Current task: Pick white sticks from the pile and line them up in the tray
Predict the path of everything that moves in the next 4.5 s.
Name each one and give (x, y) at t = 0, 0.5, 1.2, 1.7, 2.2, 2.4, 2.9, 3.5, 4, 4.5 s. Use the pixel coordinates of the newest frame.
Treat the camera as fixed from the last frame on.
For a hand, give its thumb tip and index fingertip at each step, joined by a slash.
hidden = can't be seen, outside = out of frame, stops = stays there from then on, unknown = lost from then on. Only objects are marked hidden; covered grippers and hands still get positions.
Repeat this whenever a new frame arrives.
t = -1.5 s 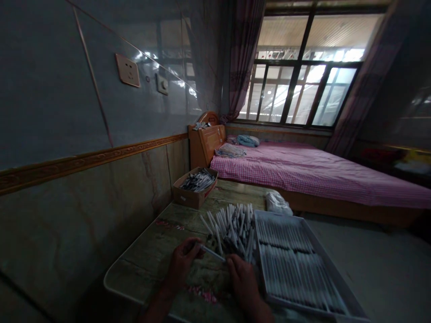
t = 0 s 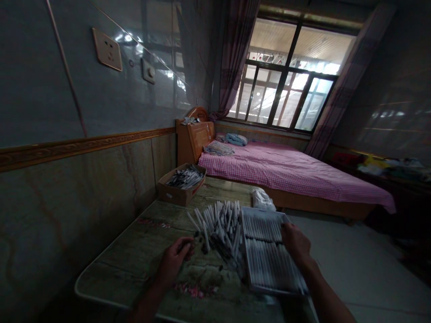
white pen-like stick: hidden hidden hidden (177, 236) (177, 237) (173, 239) (174, 239) (175, 239) (178, 241) (183, 246)
left hand: (193, 244)/(193, 241) (193, 247)/(194, 244) (198, 256)/(200, 245) (189, 241)/(190, 244) (189, 242)/(188, 243) (186, 239)/(185, 241) (183, 238)/(184, 241) (186, 239)/(185, 243) (182, 238)/(181, 241) (190, 245)/(189, 244)
right hand: (283, 229)/(280, 230) (238, 242)/(231, 246) (218, 243)/(211, 243) (227, 254)/(224, 255) (239, 256)/(235, 260) (237, 257)/(232, 260) (214, 267)/(207, 272) (214, 264)/(208, 269) (221, 240)/(214, 239) (228, 270)/(220, 274)

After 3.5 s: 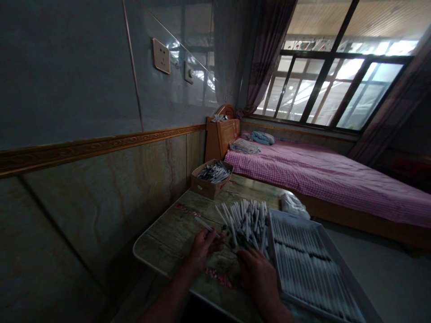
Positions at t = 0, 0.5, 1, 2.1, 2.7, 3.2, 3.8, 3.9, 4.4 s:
white pen-like stick: (207, 227) (210, 230) (214, 235) (216, 235) stops
left hand: (218, 230)/(216, 233) (213, 228)/(212, 230) (221, 236)/(219, 235) (227, 241)/(224, 238) (229, 242)/(224, 241) (231, 245)/(225, 244) stops
right hand: (243, 258)/(237, 262) (251, 237)/(243, 235) (256, 268)/(247, 270) (233, 247)/(231, 245) (233, 248)/(231, 248) (233, 247)/(230, 259) (234, 248)/(232, 257) (234, 248)/(232, 259) (234, 248)/(231, 260)

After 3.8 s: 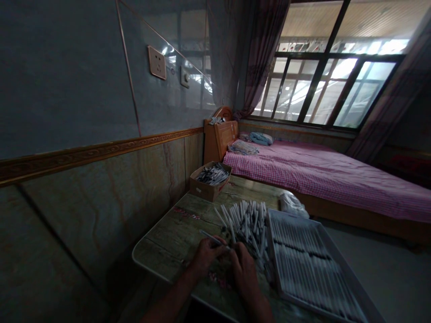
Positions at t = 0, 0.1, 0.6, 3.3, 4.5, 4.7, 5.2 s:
white pen-like stick: (216, 240) (217, 240) (217, 240) (246, 245) (235, 247) (232, 248) (226, 250)
left hand: (230, 248)/(225, 246) (231, 250)/(226, 247) (231, 250)/(226, 247) (229, 235)/(223, 229) (215, 236)/(212, 233) stops
right hand: (233, 249)/(232, 258) (234, 249)/(232, 261) (233, 250)/(231, 262) (253, 257)/(247, 257) (249, 260)/(246, 257) (246, 261)/(244, 257) (236, 264)/(232, 262)

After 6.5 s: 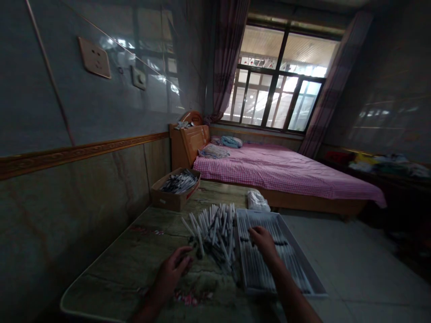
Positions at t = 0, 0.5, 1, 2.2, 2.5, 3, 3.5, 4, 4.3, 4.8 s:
white pen-like stick: hidden hidden hidden (190, 247) (184, 251) (186, 251) (176, 250) (173, 250) stops
left hand: (192, 256)/(191, 251) (191, 258)/(193, 255) (190, 260)/(194, 255) (192, 245)/(194, 253) (188, 246)/(188, 252) (190, 247)/(190, 255) (180, 243)/(181, 250) (175, 243)/(177, 250) stops
right hand: (250, 229)/(247, 236) (244, 225)/(243, 231) (235, 229)/(230, 228) (209, 262)/(201, 257) (216, 266)/(209, 257) (221, 261)/(214, 263) (222, 263)/(215, 265) (213, 271)/(204, 265) stops

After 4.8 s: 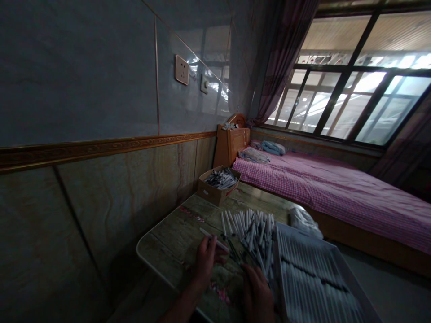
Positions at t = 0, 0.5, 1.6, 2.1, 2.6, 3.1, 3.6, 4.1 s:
white pen-like stick: (214, 240) (215, 241) (218, 244) (217, 245) (224, 245) stops
left hand: (218, 235)/(217, 242) (218, 235)/(218, 242) (223, 239)/(222, 242) (226, 242)/(225, 245) (228, 244)/(227, 245) stops
right hand: (248, 281)/(240, 266) (248, 280)/(240, 268) (241, 260)/(235, 261) (244, 258)/(242, 254) (242, 256)/(239, 253) (240, 255)/(238, 252) (239, 255)/(237, 253) (240, 256)/(236, 257)

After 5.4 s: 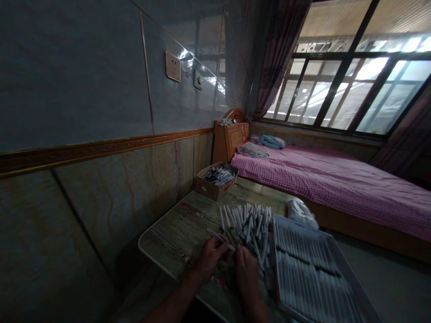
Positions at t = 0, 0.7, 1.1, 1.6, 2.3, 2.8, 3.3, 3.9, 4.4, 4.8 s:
white pen-like stick: (221, 240) (221, 237) (242, 230) (240, 226) (244, 229) (230, 231) (227, 234) stops
left hand: (231, 243)/(227, 243) (232, 244)/(226, 243) (240, 220)/(239, 219) (248, 215)/(249, 213) (249, 216)/(244, 216) (213, 227)/(210, 225) (216, 223)/(214, 222) (216, 226)/(213, 225) (215, 226)/(213, 227) (219, 220)/(218, 224)
right hand: (236, 249)/(232, 256) (235, 247)/(231, 259) (250, 243)/(245, 252) (248, 241)/(242, 250) (250, 241)/(244, 250) (241, 244)/(237, 245) (241, 246)/(237, 242) (240, 246)/(236, 243) (238, 247)/(231, 246) (239, 245)/(232, 253)

